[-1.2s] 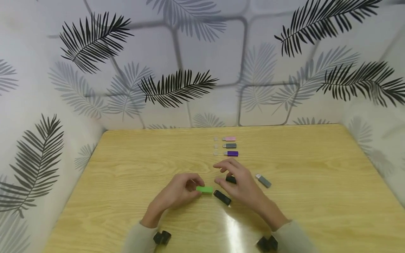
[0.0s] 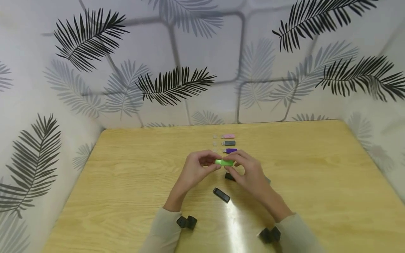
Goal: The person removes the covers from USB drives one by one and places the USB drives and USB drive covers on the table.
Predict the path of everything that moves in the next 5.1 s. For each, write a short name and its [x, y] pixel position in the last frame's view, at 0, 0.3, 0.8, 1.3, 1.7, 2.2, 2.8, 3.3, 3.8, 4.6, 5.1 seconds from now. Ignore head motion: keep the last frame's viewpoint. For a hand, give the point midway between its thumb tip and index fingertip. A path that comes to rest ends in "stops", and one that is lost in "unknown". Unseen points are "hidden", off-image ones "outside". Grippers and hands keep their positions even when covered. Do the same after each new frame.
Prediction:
green USB drive: [226, 163] [229, 161] [229, 161] [228, 162] [227, 162] [239, 157] [239, 158] [237, 158] [234, 157] [231, 158] [231, 158]
green USB cap: [218, 162] [221, 160] [220, 160] [219, 162] [218, 162] [204, 155] [208, 157] [207, 159] [212, 159] [214, 158] [214, 157]
left hand: [221, 160] [222, 158] [222, 159] [221, 160] [219, 159] [205, 153] [210, 155] [209, 156] [212, 157] [215, 155] [215, 155]
right hand: [224, 161] [227, 160] [227, 160] [227, 161] [227, 161] [238, 156] [238, 157] [236, 155] [235, 156] [231, 155] [231, 156]

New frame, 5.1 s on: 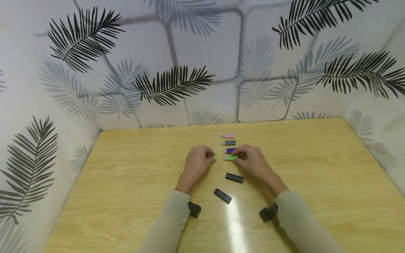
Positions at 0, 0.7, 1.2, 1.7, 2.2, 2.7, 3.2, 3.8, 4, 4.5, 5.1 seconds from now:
gray USB drive: hidden hidden hidden [264, 175] [263, 178] [258, 181] [254, 178] [249, 176] [247, 175] [242, 171] [234, 166]
clear USB cap: hidden hidden hidden [258, 173] [257, 175] [252, 177] [247, 175] [241, 174] [239, 174] [233, 170] [226, 166]
left hand: [215, 155] [214, 156] [214, 156] [219, 158] [228, 161] [237, 167] [242, 170] [240, 171] [238, 171] [233, 168] [226, 164]
right hand: [231, 156] [233, 153] [242, 157] [253, 167] [258, 175] [254, 177] [251, 175] [246, 174] [244, 173] [239, 169] [232, 165]

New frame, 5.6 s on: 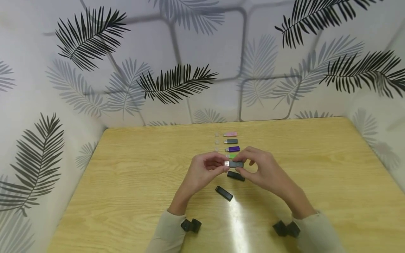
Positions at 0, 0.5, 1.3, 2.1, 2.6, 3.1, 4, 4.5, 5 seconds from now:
gray USB drive: [235, 164] [238, 164] [243, 160] [243, 158] [241, 158] [239, 156] [236, 165] stops
clear USB cap: [227, 164] [224, 163] [211, 158] [212, 158] [213, 159] [214, 162] [217, 165] stops
left hand: [227, 162] [224, 161] [213, 155] [214, 156] [215, 156] [215, 158] [218, 162] stops
right hand: [233, 163] [236, 163] [242, 159] [242, 157] [240, 157] [239, 156] [235, 162] stops

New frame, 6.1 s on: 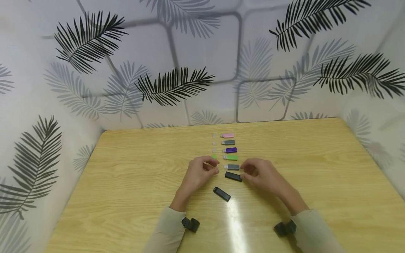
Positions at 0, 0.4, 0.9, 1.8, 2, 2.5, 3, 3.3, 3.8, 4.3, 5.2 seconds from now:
black USB drive: [235, 177] [235, 177] [237, 178] [235, 169] [235, 168] [234, 166] [233, 162] [232, 163] [233, 164] [232, 164] [254, 150]
black USB cap: [227, 175] [227, 175] [228, 177] [226, 169] [226, 167] [225, 165] [223, 162] [222, 162] [221, 163] [220, 164] [192, 149]
left hand: [218, 164] [221, 167] [229, 171] [230, 167] [229, 166] [228, 164] [225, 161] [224, 161] [223, 162] [222, 163] [195, 148]
right hand: [239, 169] [236, 174] [238, 176] [236, 169] [236, 167] [234, 165] [233, 162] [232, 162] [233, 164] [233, 164] [254, 152]

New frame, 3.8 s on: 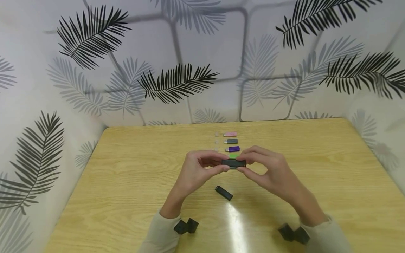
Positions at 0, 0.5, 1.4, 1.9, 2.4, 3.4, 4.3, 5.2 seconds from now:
black USB drive: [236, 163] [235, 164] [258, 150] [255, 151] [250, 156] [242, 172] [237, 175] [236, 175]
black USB cap: [225, 162] [223, 163] [195, 147] [200, 150] [206, 157] [211, 172] [217, 173] [217, 174]
left hand: [226, 161] [226, 162] [198, 147] [202, 149] [208, 155] [214, 168] [219, 170] [217, 171]
right hand: [236, 163] [236, 164] [258, 151] [255, 153] [249, 156] [242, 170] [236, 172] [241, 164]

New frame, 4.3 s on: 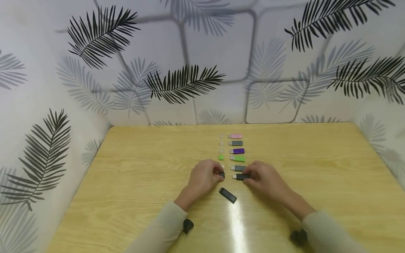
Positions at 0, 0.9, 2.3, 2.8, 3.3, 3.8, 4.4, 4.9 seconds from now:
black USB drive: [228, 195] [228, 195] [238, 171] [240, 164] [239, 165] [237, 169] [234, 163] [236, 164]
left hand: [223, 171] [222, 172] [234, 169] [236, 162] [237, 159] [234, 162] [229, 158] [231, 158]
right hand: [241, 175] [246, 167] [244, 167] [243, 159] [243, 156] [239, 159] stops

